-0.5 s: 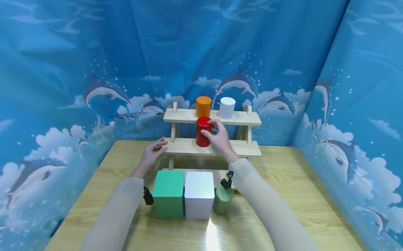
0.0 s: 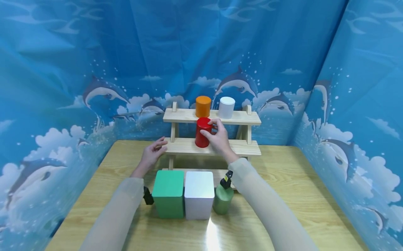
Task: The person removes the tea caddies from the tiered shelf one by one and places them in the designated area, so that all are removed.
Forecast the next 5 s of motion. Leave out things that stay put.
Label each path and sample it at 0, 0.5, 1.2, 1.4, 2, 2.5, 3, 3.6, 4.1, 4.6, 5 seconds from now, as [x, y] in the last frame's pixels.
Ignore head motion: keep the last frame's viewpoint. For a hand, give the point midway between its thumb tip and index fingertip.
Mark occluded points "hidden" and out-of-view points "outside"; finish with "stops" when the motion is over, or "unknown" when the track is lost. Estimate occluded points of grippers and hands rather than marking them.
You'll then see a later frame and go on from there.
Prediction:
red cylindrical tea caddy: [203, 132] [203, 136] [211, 141] [213, 143] [221, 146] [228, 151] [234, 157] [239, 167] [245, 175] [249, 181] [249, 189]
right hand: [204, 126] [205, 129] [215, 136] [218, 139] [226, 144] [234, 149] [240, 154] [245, 166] [252, 173] [257, 179] [255, 188]

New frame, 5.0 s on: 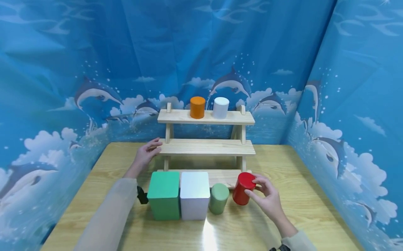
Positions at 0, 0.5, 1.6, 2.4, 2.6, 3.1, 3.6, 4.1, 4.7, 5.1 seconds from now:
red cylindrical tea caddy: [244, 188] [240, 195] [238, 199] stops
right hand: [250, 187] [246, 193] [244, 199] [249, 193] [250, 190] [249, 181] [247, 172] [244, 165] [242, 156] [240, 150]

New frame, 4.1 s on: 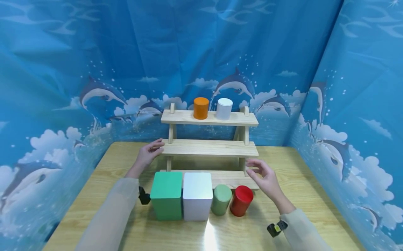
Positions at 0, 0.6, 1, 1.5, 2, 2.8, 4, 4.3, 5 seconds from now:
right hand: [247, 166] [245, 158] [243, 151] [240, 143] [236, 134] [231, 120] [227, 105] [225, 105] [223, 106]

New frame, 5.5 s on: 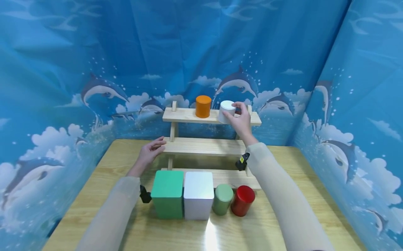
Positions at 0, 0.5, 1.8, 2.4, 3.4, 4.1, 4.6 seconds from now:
white cylindrical tea caddy: [227, 112] [228, 115] [227, 130] [227, 137] [238, 148] [252, 155] [261, 163]
right hand: [228, 108] [230, 111] [230, 127] [231, 135] [245, 148] [259, 156] [267, 164]

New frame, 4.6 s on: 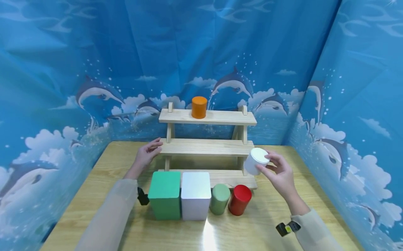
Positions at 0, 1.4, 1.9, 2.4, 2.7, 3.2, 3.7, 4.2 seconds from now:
white cylindrical tea caddy: [256, 162] [267, 187] [262, 195] [259, 200] [258, 201] stops
right hand: [263, 163] [272, 189] [266, 197] [263, 202] [261, 203] [261, 205] [262, 205] [266, 199]

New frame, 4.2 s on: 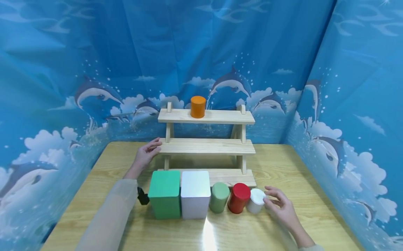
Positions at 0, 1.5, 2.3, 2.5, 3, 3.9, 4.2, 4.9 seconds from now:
right hand: [265, 197] [256, 178] [247, 165] [245, 163] [238, 158] [226, 145] [223, 140] [214, 127]

